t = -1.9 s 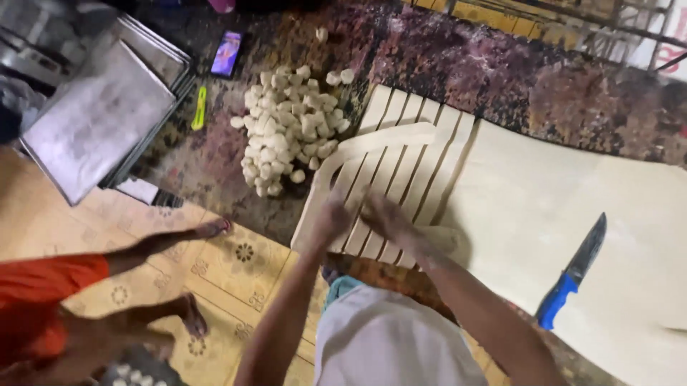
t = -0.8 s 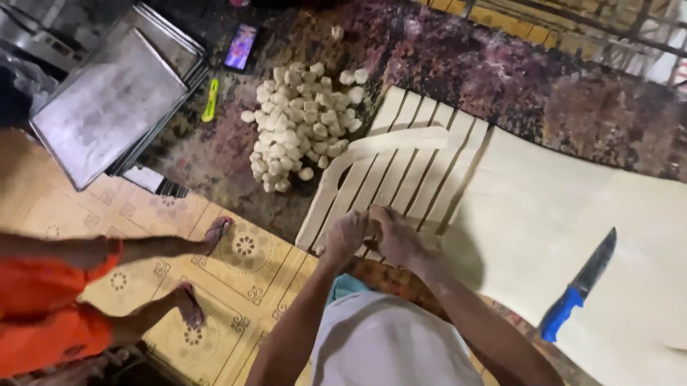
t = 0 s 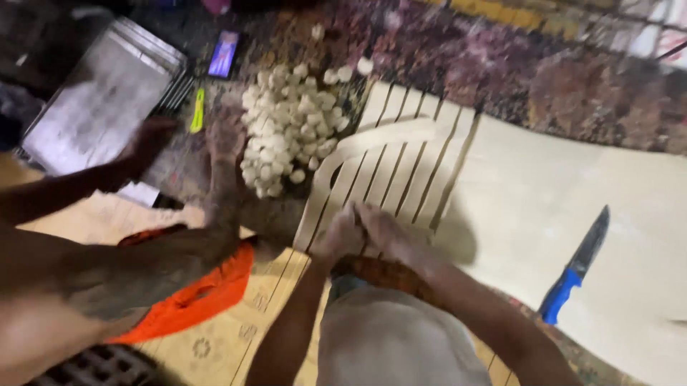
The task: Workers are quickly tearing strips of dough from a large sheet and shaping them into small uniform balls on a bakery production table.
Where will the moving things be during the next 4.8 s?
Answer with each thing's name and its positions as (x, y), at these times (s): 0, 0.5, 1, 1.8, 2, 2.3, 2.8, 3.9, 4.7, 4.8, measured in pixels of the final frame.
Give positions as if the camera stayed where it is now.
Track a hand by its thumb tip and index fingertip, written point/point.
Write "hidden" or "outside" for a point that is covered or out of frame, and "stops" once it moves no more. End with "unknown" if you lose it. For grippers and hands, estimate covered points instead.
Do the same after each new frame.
short dough strip: (419, 234) (415, 227) (406, 230) (406, 235) (394, 232) (392, 230) (389, 228) hidden hidden hidden
left hand: (358, 211)/(351, 201) (341, 193)/(339, 202) (359, 211)/(353, 225) (353, 210)/(346, 226) (329, 191)/(327, 198) (354, 221)/(352, 225) (320, 185)/(308, 175) (357, 219)/(353, 226) (363, 239)/(364, 224) (364, 239)/(363, 226)
right hand: (364, 222)/(355, 206) (352, 236)/(358, 224) (359, 229)/(358, 227) (358, 236)/(360, 237) (343, 240)/(353, 236) (358, 231)/(355, 218) (351, 247)/(342, 231) (360, 235)/(358, 221) (362, 240)/(360, 237) (358, 238)/(361, 244)

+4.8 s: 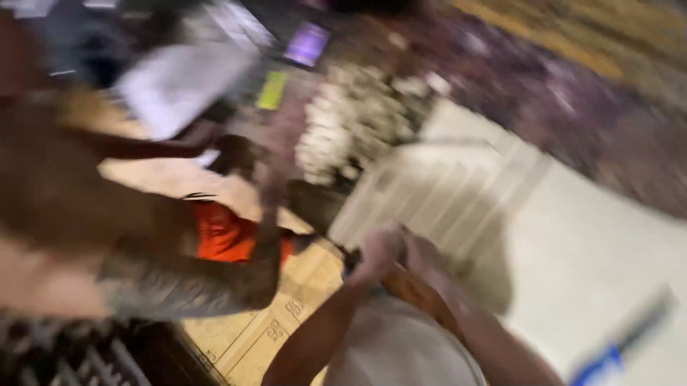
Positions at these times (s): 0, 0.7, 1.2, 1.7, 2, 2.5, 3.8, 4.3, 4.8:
long dough strip: (403, 158) (403, 158) (403, 158) (403, 158) (403, 158) (403, 158) (398, 180) (340, 237) (332, 241)
left hand: (398, 248)/(400, 235) (400, 248)/(401, 248) (375, 178)/(357, 160) (404, 228)/(396, 245) (377, 181)/(364, 183) (414, 233)/(401, 245) (416, 189)/(412, 167) (305, 261)/(307, 246) (298, 259)/(299, 254)
right hand: (398, 243)/(397, 251) (389, 262)/(393, 237) (380, 245)/(389, 235) (408, 250)/(405, 246) (378, 245)/(380, 250) (414, 257)/(414, 243) (408, 264)/(411, 263) (400, 208)/(402, 213) (336, 183)/(340, 190)

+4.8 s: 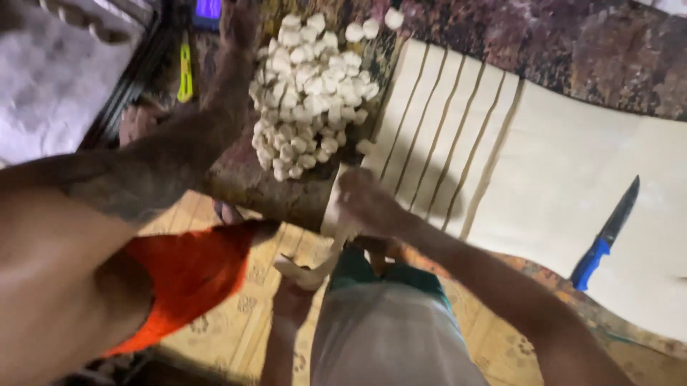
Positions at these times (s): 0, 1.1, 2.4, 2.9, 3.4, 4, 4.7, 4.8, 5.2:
long dough strip: (332, 241) (380, 269) (500, 235) (529, 231) (541, 239) (564, 254) (581, 228) (580, 232) (542, 210)
left hand: (312, 281)/(307, 273) (326, 332)/(328, 310) (373, 261)/(366, 263) (403, 249)/(398, 262) (396, 248)/(385, 245) (370, 216)/(362, 219) (370, 219)/(366, 226) (361, 213)/(339, 206) (388, 242)/(385, 243)
right hand: (339, 196)/(343, 200) (360, 202)/(360, 188) (388, 206)/(382, 176) (408, 268)/(405, 254) (407, 271)/(398, 251) (404, 305)/(400, 286) (424, 278)/(417, 271) (422, 254)/(420, 236) (428, 271)/(425, 257)

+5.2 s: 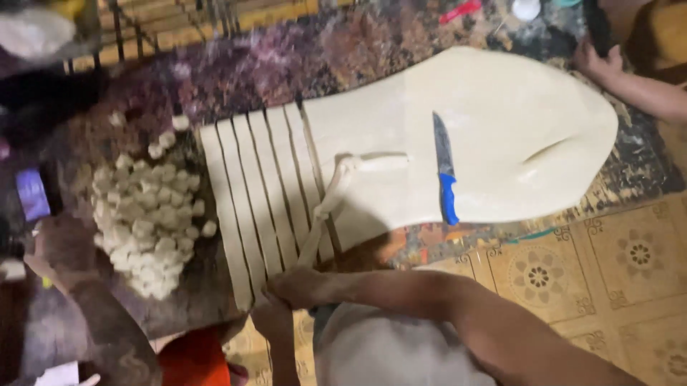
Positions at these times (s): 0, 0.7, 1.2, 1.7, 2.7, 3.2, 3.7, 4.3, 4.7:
long dough strip: (327, 204) (331, 202) (318, 212) (329, 200) (320, 207) (330, 200) (333, 195) (332, 215) (347, 207)
left hand: (269, 297)/(269, 299) (270, 288)/(273, 293) (227, 279)/(194, 284) (258, 278)/(256, 282) (228, 262)/(216, 266) (267, 262)/(271, 275) (285, 265)/(292, 275) (242, 269)/(213, 266) (295, 261)/(297, 258)
right hand: (285, 306)/(277, 295) (282, 285)/(274, 287) (256, 307)/(259, 301) (281, 289)/(282, 289) (254, 302)/(265, 292) (297, 279)/(286, 272) (296, 277)/(284, 263) (247, 273)/(261, 271) (316, 257)/(306, 258)

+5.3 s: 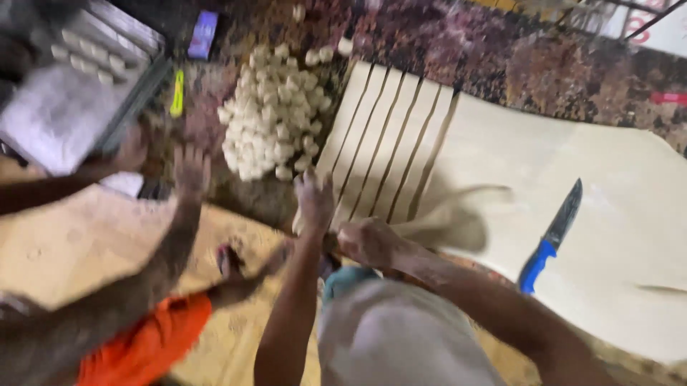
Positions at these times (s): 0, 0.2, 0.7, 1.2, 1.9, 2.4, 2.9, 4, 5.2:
long dough strip: (442, 214) (447, 223) (447, 225) (435, 219) (438, 232) (432, 235) (429, 232) (419, 225) (395, 232)
left hand: (328, 178)/(318, 180) (352, 212)/(342, 205) (336, 198)/(330, 210) (365, 234)/(366, 232) (353, 227)/(354, 232) (332, 198)/(312, 185) (343, 211)/(336, 218) (348, 215)/(351, 224) (320, 198)/(311, 204)
right hand: (345, 236)/(352, 237) (366, 209)/(356, 216) (356, 249)/(355, 246) (382, 245)/(375, 231) (362, 234)/(357, 219) (356, 216)/(352, 225) (347, 242)/(352, 234) (350, 231)/(350, 214) (348, 240)/(351, 250)

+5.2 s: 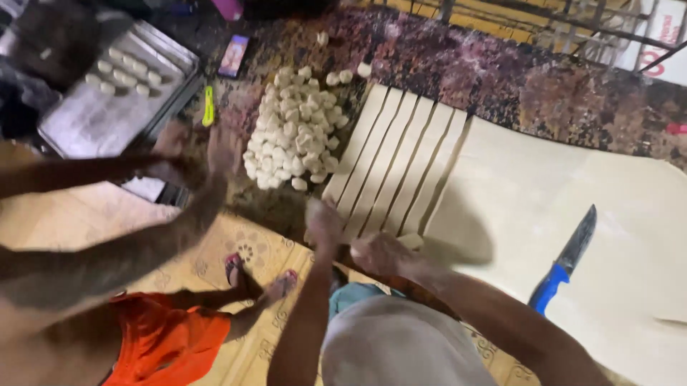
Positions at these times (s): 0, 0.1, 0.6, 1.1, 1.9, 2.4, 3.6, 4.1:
left hand: (336, 205)/(327, 211) (330, 199)/(311, 185) (349, 220)/(344, 236) (364, 238)/(361, 238) (364, 237)/(360, 248) (333, 208)/(317, 192) (356, 237)/(350, 246) (358, 246)/(358, 245)
right hand: (361, 248)/(363, 258) (358, 231)/(359, 232) (362, 245)/(361, 244) (373, 240)/(367, 234) (372, 248)/(360, 228) (359, 246)/(355, 232) (367, 253)/(369, 252) (368, 243)/(365, 244)

